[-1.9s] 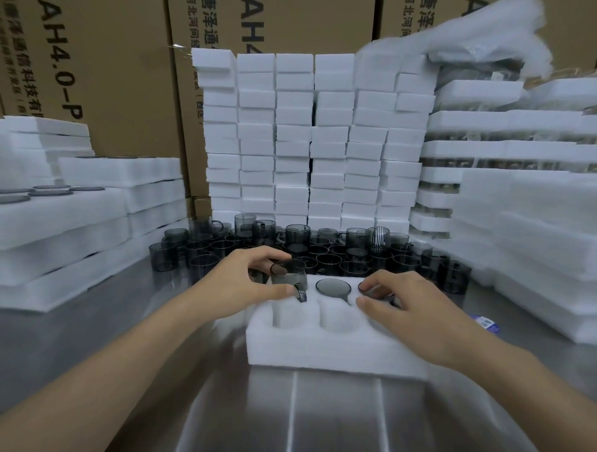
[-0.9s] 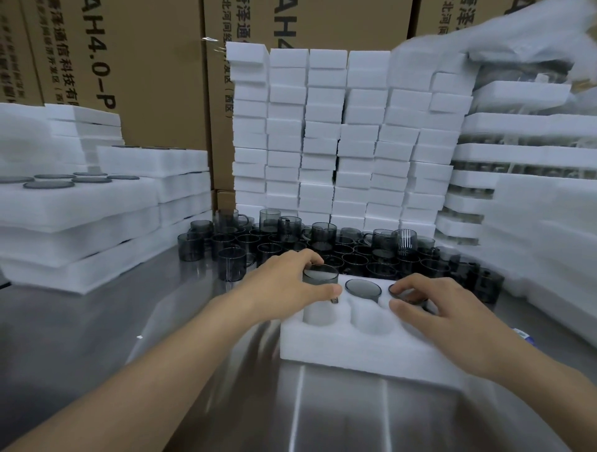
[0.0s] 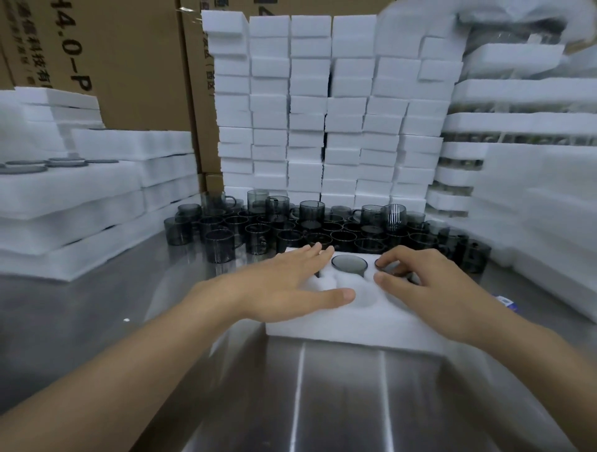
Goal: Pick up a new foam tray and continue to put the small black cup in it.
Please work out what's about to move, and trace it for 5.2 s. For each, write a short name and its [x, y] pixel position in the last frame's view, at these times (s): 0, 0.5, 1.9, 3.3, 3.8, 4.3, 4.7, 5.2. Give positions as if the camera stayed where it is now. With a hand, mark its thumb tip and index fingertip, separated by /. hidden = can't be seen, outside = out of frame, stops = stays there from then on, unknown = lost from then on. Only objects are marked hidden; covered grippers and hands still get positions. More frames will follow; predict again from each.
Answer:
small black glass cup: [220, 246] hidden [326, 188] [352, 207] [365, 211] [359, 212] [351, 215] [355, 216]
left hand: [352, 292]/[335, 244] [250, 238]/[237, 213] [310, 165]/[337, 199] [349, 198]/[354, 214] [338, 191]/[357, 206] [323, 181]/[345, 195] [333, 187]/[348, 209] [336, 193]/[354, 212]
right hand: [377, 273]/[375, 270] [378, 273]/[374, 270] [376, 269]/[375, 266] [369, 232]/[368, 222] [397, 209]/[354, 233] [380, 208]/[351, 220] [372, 218]/[350, 220] [378, 212]/[342, 237]

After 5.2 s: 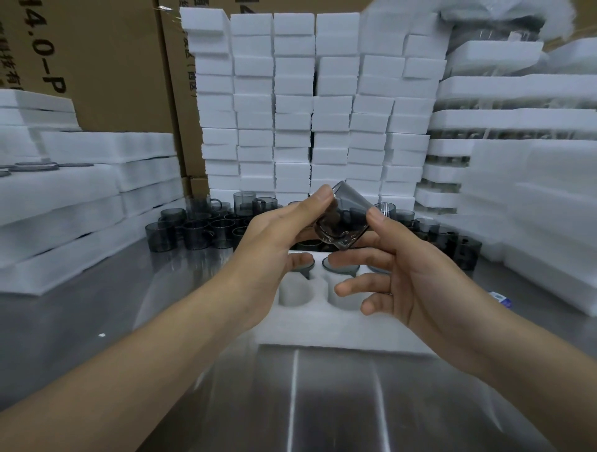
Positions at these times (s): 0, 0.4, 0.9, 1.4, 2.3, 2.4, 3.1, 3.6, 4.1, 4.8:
small black glass cup: [346, 214] [345, 218] [345, 220] [346, 229] [367, 231] [381, 219] [400, 278] [402, 284] [395, 287] hidden
left hand: [325, 191]/[344, 210] [326, 193]/[341, 217] [327, 198]/[338, 217] [339, 201]/[344, 221] [327, 239]/[350, 218] [329, 241]/[348, 215] [333, 279]/[348, 264] [334, 280]/[343, 265] [336, 279]/[348, 260] [339, 278]/[350, 258]
right hand: [370, 209]/[332, 238] [342, 246]/[345, 219] [363, 225]/[347, 226] [366, 215]/[338, 237] [351, 261]/[363, 207] [373, 239]/[382, 194] [403, 274]/[377, 267] [385, 298]/[388, 272] [358, 288]/[341, 237] [347, 272]/[333, 228]

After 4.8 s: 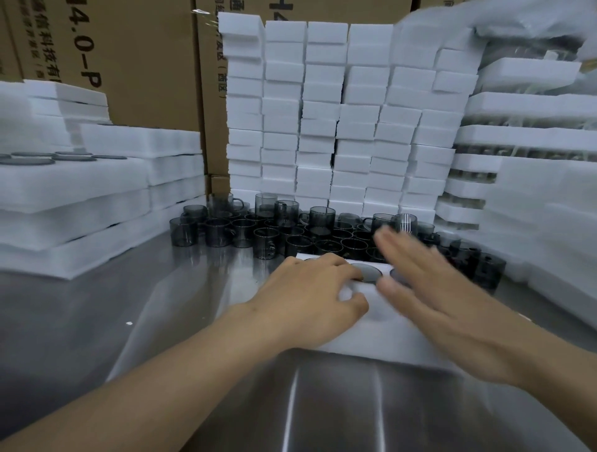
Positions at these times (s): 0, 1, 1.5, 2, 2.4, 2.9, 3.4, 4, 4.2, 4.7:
small black glass cup: [322, 220] [329, 217] [328, 217] [398, 194] [407, 132] [352, 161] [374, 175] [419, 206] [428, 203] [419, 213]
left hand: [364, 287]/[375, 267] [318, 225]/[325, 205] [324, 213]/[324, 213] [400, 222]/[381, 183] [390, 172]/[363, 112] [332, 155]/[347, 196] [352, 156]/[359, 188] [403, 202]/[368, 207] [393, 189]/[387, 202] [395, 194]/[402, 212]
right hand: [379, 282]/[362, 237] [370, 309]/[364, 263] [371, 309]/[359, 263] [367, 307]/[357, 268] [370, 309]/[358, 259] [370, 307]/[357, 262] [369, 306]/[367, 246] [403, 238]/[422, 219] [437, 210]/[406, 233] [420, 225]/[412, 214]

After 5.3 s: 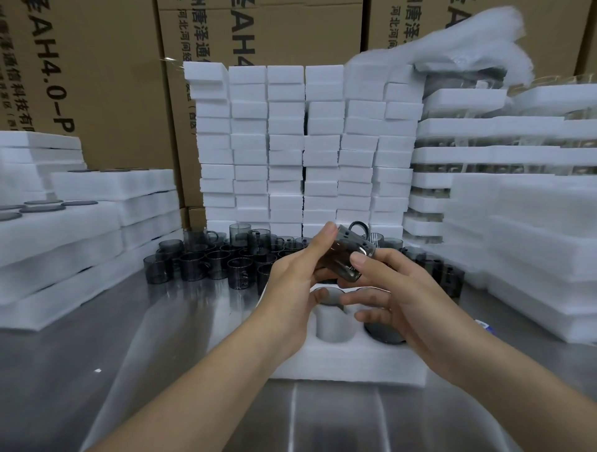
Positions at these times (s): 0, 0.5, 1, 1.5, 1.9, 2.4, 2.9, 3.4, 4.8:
small black glass cup: [347, 252] [346, 251] [352, 244] [374, 261] [365, 269] [339, 317] [337, 328] stops
small black glass cup: [241, 272] [241, 272] [241, 272] [241, 272] [241, 272] [241, 272] [241, 272] [239, 271] [350, 210]
left hand: [335, 225]/[354, 252] [334, 224]/[350, 242] [339, 231]/[353, 247] [306, 239]/[314, 245] [326, 288]/[323, 289] [300, 285]/[316, 289] [298, 288]/[316, 289] [235, 283]/[241, 251] [352, 232]/[324, 177]
right hand: [347, 256]/[348, 260] [360, 244]/[339, 267] [364, 239]/[335, 262] [387, 245]/[358, 254] [362, 263]/[368, 253] [327, 327]/[322, 293] [312, 320]/[318, 258] [298, 363]/[299, 294] [338, 279]/[364, 206]

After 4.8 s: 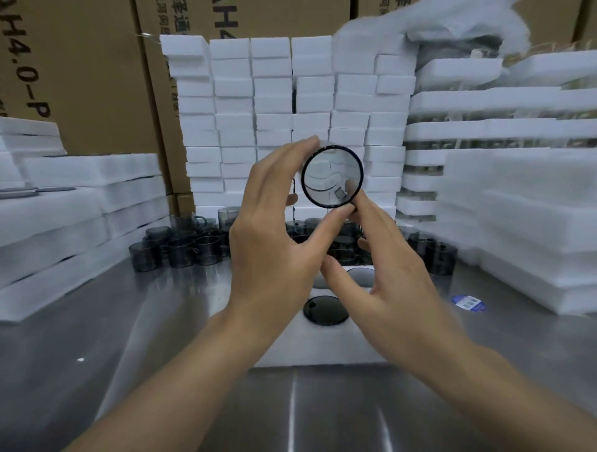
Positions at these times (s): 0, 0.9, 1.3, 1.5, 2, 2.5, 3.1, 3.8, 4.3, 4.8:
small black glass cup: [331, 177] [305, 209] [339, 208] [332, 218] [331, 218] [330, 220] [330, 236] [340, 233] [326, 257] [280, 259]
left hand: [338, 207]/[306, 148] [308, 188]/[340, 236] [335, 186]/[354, 211] [322, 181]/[346, 203] [317, 182]/[346, 206] [315, 174]/[337, 216] [325, 192]/[341, 216] [343, 208]/[351, 225] [340, 206]/[317, 269] [307, 214]/[294, 247]
right hand: [325, 256]/[350, 179] [322, 269]/[335, 195] [336, 239]/[354, 201] [350, 218]/[336, 221] [358, 207]/[322, 242] [332, 229]/[332, 230] [354, 206]/[317, 236] [365, 205]/[329, 257] [312, 279]/[329, 226] [338, 252]/[322, 255]

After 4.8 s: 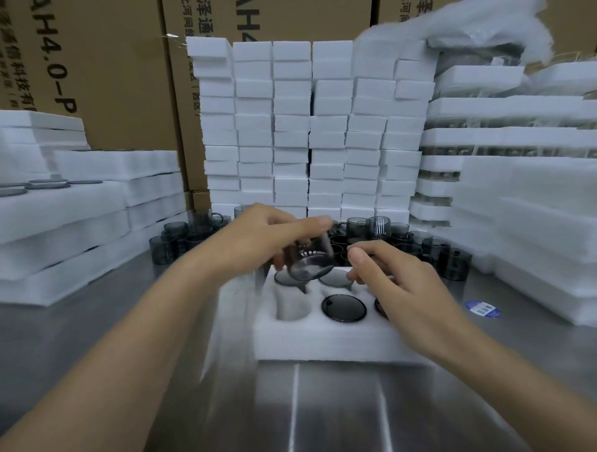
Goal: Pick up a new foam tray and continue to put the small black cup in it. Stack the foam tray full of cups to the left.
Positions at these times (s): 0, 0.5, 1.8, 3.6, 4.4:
small black glass cup: [309, 254] [288, 274] hidden hidden hidden
left hand: [331, 214]/[314, 246] [314, 242]/[275, 269] [357, 280]/[350, 258] unknown
right hand: [361, 251]/[342, 254] [360, 253]/[347, 274] [359, 257]/[343, 279] unknown

